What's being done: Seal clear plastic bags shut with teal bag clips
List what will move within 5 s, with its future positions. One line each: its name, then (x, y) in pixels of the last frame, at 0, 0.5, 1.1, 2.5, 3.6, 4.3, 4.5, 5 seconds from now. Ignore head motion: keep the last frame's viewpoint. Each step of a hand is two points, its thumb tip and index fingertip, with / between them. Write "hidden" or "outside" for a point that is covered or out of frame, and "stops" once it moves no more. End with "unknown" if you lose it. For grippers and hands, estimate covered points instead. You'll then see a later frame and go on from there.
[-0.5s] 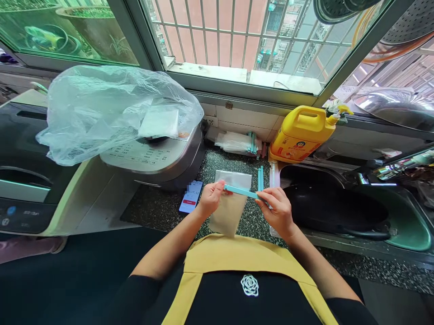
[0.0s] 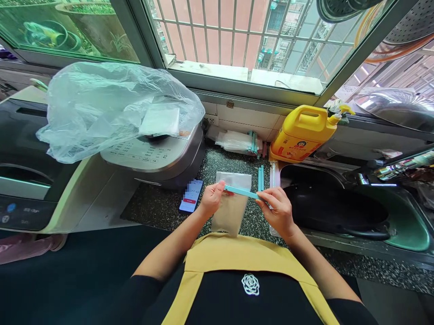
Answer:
teal bag clip: (242, 191) (243, 192) (243, 192) (273, 198) (298, 190) (276, 196) (277, 196) (272, 196)
small clear plastic bag: (231, 205) (230, 204) (228, 206) (226, 203) (236, 197) (242, 201) (241, 202) (243, 198)
left hand: (227, 181)/(231, 196) (227, 181)/(231, 196) (225, 182)/(228, 194) (222, 173)/(225, 188) (237, 192)/(238, 199) (245, 194)/(244, 204) (241, 190)/(234, 193) (241, 183)/(241, 186)
right hand: (257, 198)/(256, 195) (257, 198)/(254, 195) (258, 198)/(256, 196) (279, 203)/(276, 198) (287, 185)/(292, 185) (264, 193)/(267, 191) (266, 192)/(270, 191) (263, 193)/(267, 192)

